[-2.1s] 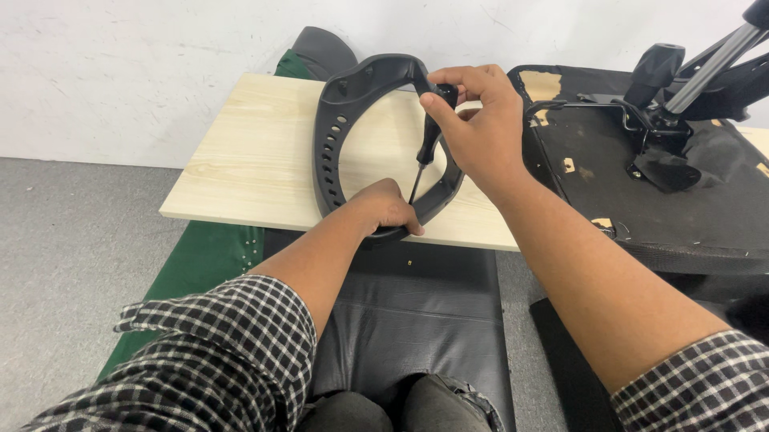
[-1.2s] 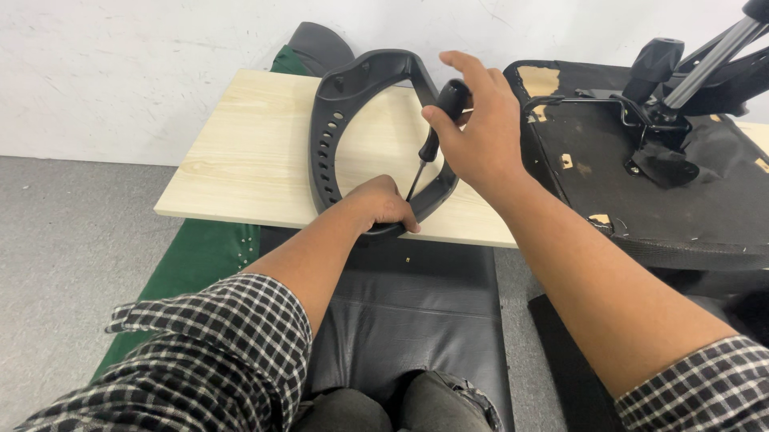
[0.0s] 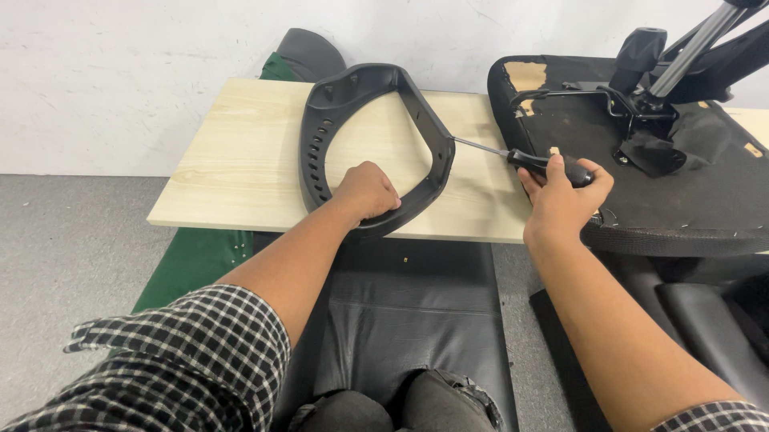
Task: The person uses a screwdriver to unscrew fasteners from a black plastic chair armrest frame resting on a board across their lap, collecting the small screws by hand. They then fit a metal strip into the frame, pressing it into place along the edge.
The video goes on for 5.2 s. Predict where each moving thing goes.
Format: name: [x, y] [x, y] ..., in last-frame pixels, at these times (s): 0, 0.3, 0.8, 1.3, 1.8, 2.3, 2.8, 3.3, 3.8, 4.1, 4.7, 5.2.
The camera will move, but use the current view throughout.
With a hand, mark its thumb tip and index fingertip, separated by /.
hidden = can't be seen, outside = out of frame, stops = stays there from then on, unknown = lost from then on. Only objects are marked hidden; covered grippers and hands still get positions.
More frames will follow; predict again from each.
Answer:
black-handled screwdriver: [531, 162] [526, 171] [478, 179] [473, 179] [472, 182] [469, 183] [461, 182] [457, 171] stops
small metal screw: hidden hidden hidden hidden hidden hidden hidden [389, 206] [335, 244] [304, 261] [285, 283] [276, 264]
left hand: [396, 205]/[393, 201] [395, 202]/[392, 201] [398, 203]/[395, 200] [394, 200]/[397, 198] [400, 201]/[403, 200] [400, 206]/[404, 198] [400, 183]/[422, 169] [381, 202]/[396, 184] [328, 244]/[328, 231] [299, 264]/[300, 255] [277, 284]/[284, 284] [247, 281]/[267, 279]
right hand: [554, 158]/[580, 163] [538, 171]/[567, 169] [487, 188]/[505, 181] [487, 189]/[499, 183] [486, 191]/[499, 183] [484, 195]/[498, 187] [467, 213]/[466, 193] [398, 207]/[384, 194] [340, 254]/[328, 236] [310, 267]/[301, 256] [289, 281]/[283, 281] [278, 263]/[278, 263]

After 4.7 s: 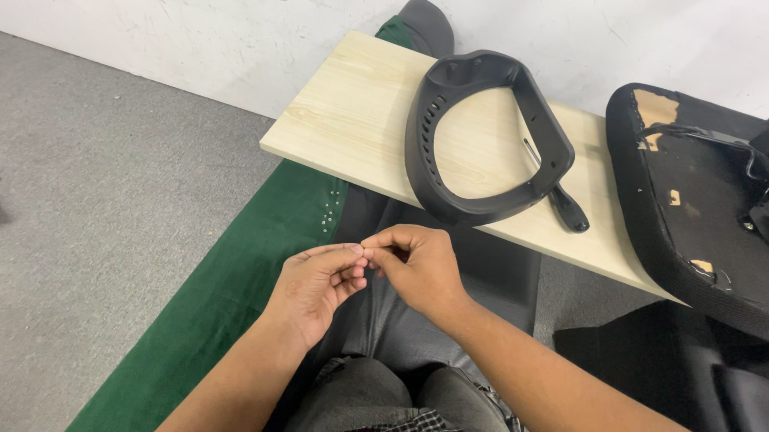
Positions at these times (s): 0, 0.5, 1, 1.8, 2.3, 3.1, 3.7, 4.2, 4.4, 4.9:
small metal screw: [363, 250] [352, 228] [337, 227] [329, 237] stops
left hand: [354, 248]/[359, 250] [317, 236]/[332, 241] [310, 231]/[319, 254] [329, 241]/[332, 262] [331, 241]/[334, 262] [335, 242]/[333, 265] [338, 244]/[342, 254] [339, 245]/[342, 258] [339, 244]/[338, 263] [338, 246]/[344, 255]
right hand: [370, 249]/[363, 247] [356, 228]/[354, 228] [341, 229]/[339, 232] [332, 235]/[336, 229] [331, 236]/[334, 239] [330, 237]/[340, 236] [333, 239]/[339, 236] [332, 239]/[345, 237] [334, 237]/[338, 237] [336, 237]/[337, 237]

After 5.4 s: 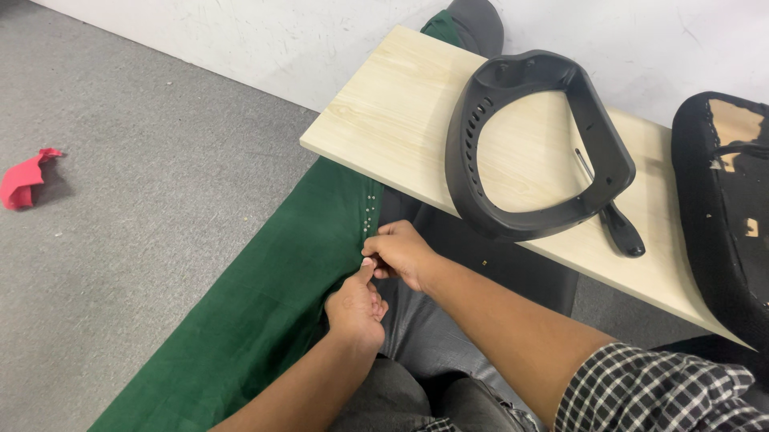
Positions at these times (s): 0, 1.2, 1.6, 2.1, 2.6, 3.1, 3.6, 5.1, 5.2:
black-handled screwdriver: [610, 214] [610, 214] [610, 214] [610, 214] [610, 214] [623, 190] [736, 107] [640, 139] [638, 137]
black plastic armrest frame: [464, 139] [464, 139] [464, 139] [464, 139] [467, 139] [466, 117] [450, 128] [444, 131] [443, 130]
left hand: [370, 259]/[367, 280] [374, 258]/[374, 282] [380, 253]/[389, 262] [458, 214]/[458, 237] [562, 233]/[548, 225] [553, 232]/[554, 197] [535, 237]/[530, 211] [557, 234]/[535, 209] [556, 234]/[532, 212]
right hand: [364, 247]/[367, 251] [372, 250]/[375, 256] [390, 239]/[389, 237] [497, 205]/[493, 209] [624, 224]/[627, 226] [626, 211]/[642, 194] [745, 85]/outside [632, 111]/[653, 125] [628, 104]/[650, 125]

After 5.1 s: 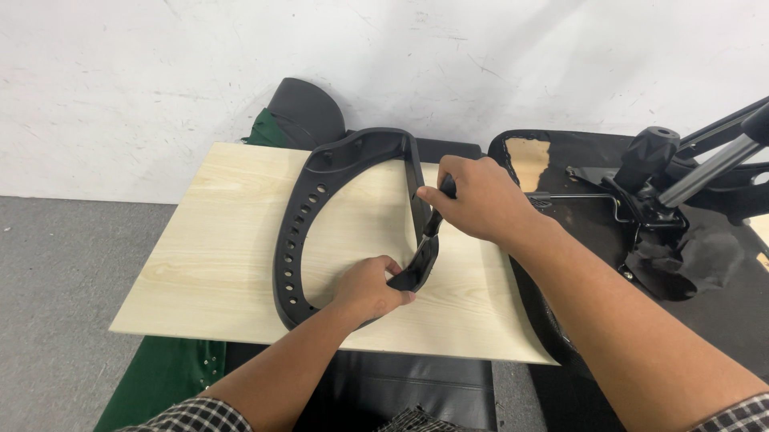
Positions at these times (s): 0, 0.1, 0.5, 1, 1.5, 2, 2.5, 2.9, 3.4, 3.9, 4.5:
right hand: [423, 195]/[447, 197] [417, 191]/[445, 198] [444, 215]/[428, 216] [423, 205]/[438, 205] [429, 205]/[441, 207] [422, 199]/[449, 207] [423, 202]/[429, 207] [416, 203]/[449, 213] [412, 197]/[435, 204] [427, 195]/[431, 162] [437, 196]/[443, 176]

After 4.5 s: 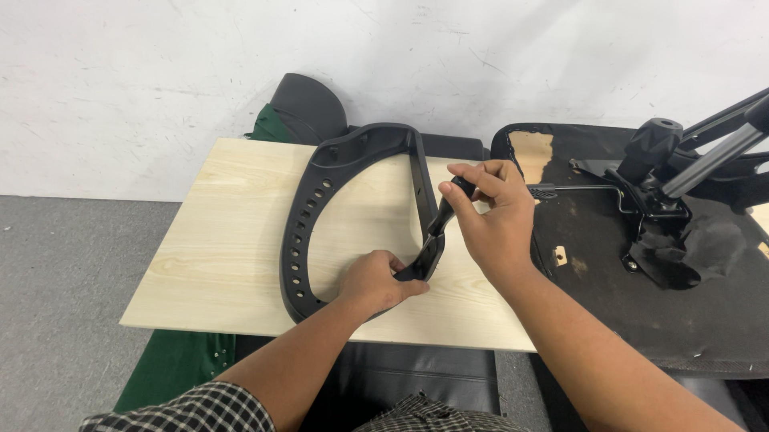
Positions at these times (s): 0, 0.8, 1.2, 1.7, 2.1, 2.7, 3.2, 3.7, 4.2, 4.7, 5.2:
black-handled screwdriver: [442, 216] [442, 220] [444, 217] [435, 214] [429, 214] [437, 216] [444, 215] [442, 212] [449, 237] [439, 212] [438, 208]
right hand: [445, 187]/[451, 167] [437, 197]/[461, 207] [437, 191]/[477, 210] [434, 212]/[429, 198] [425, 216]/[423, 207] [441, 197]/[438, 168] [457, 191]/[451, 162] [452, 191]/[447, 166] [445, 195]/[446, 198] [446, 200]/[443, 171] [446, 180]/[438, 162]

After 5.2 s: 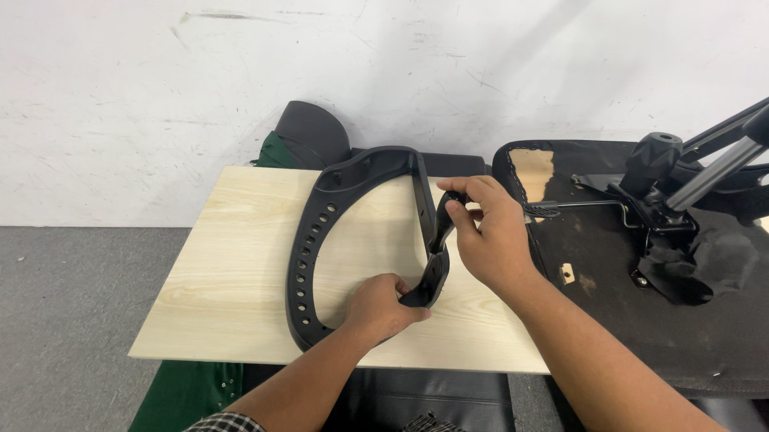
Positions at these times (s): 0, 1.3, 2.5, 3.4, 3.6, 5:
right hand: [448, 202]/[439, 184] [439, 211]/[438, 192] [448, 208]/[442, 191] [441, 218]/[442, 198] [454, 213]/[443, 189] [444, 213]/[441, 189]

